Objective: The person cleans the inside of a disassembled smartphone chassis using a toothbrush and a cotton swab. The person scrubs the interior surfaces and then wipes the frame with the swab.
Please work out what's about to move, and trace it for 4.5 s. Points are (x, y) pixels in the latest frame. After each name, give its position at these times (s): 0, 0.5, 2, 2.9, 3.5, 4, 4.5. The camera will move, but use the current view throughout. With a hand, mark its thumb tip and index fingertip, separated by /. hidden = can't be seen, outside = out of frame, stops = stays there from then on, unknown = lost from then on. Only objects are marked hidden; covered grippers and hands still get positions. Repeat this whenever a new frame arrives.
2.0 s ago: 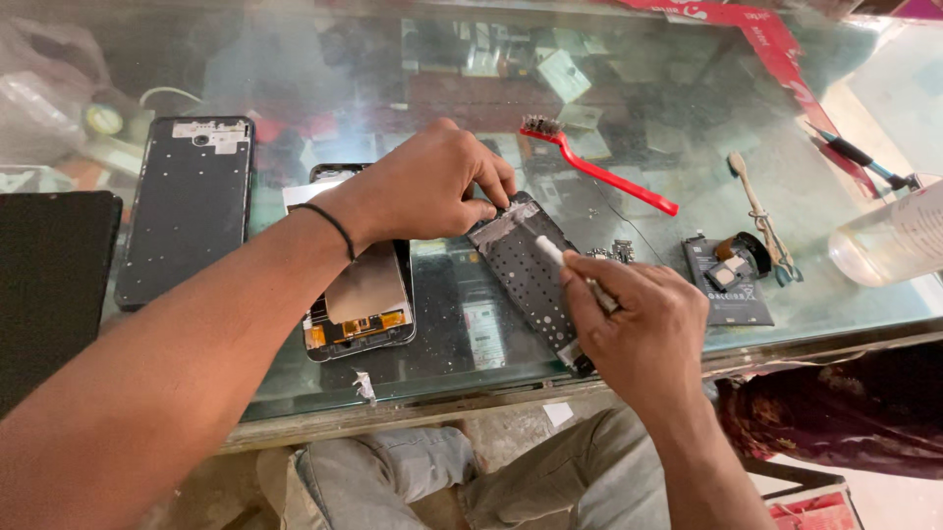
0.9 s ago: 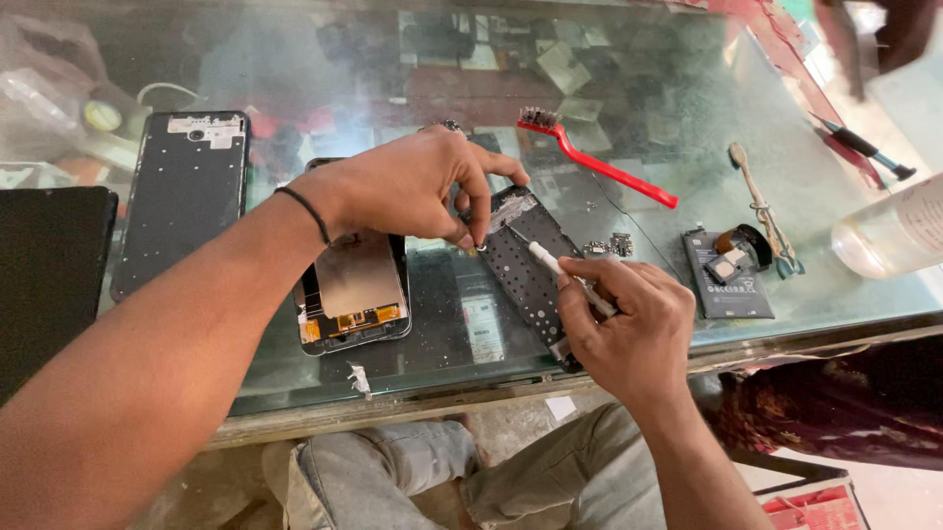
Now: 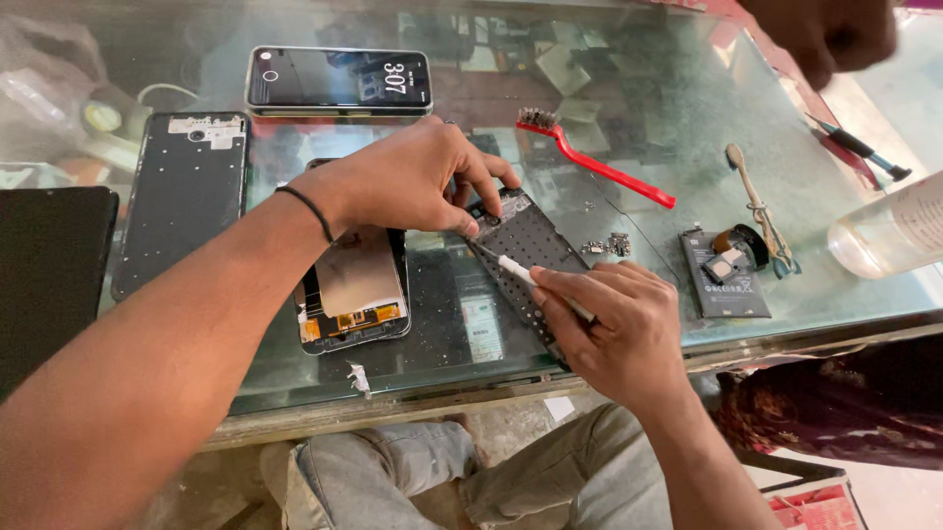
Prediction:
white-handled precision screwdriver: (536, 281) (558, 278) (553, 274) (546, 289) (556, 274) stops
right hand: (544, 294)/(541, 275) (569, 278)/(565, 261) (559, 283)/(562, 270) (551, 296)/(551, 283) (564, 279)/(565, 262) (562, 284)/(564, 267) (557, 284)/(558, 267)

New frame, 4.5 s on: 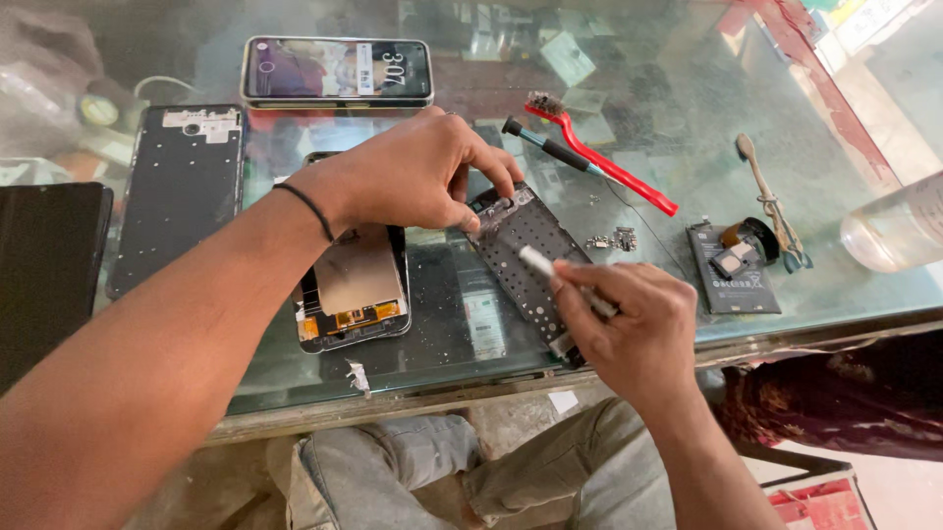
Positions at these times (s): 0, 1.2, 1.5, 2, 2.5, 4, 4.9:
white-handled precision screwdriver: (554, 272) (572, 259) (572, 264) (568, 267) (561, 270) (573, 253) (573, 257)
right hand: (558, 280)/(559, 263) (573, 265)/(576, 249) (571, 269)/(573, 251) (566, 270)/(569, 254) (555, 273)/(557, 260) (583, 259)/(587, 245) (584, 253)/(587, 245)

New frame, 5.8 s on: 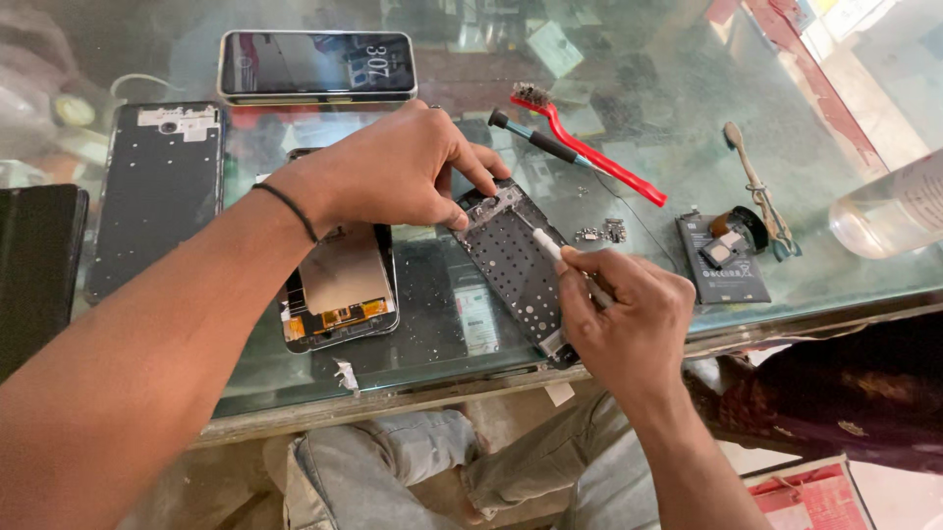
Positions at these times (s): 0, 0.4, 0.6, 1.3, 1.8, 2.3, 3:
white-handled precision screwdriver: (564, 259) (545, 274) (562, 257) (551, 268) (558, 266) (564, 264) (564, 259)
right hand: (574, 257)/(575, 245) (553, 285)/(548, 271) (568, 264)/(569, 252) (555, 272)/(556, 263) (572, 266)/(570, 255) (574, 266)/(574, 255) (573, 261)/(575, 249)

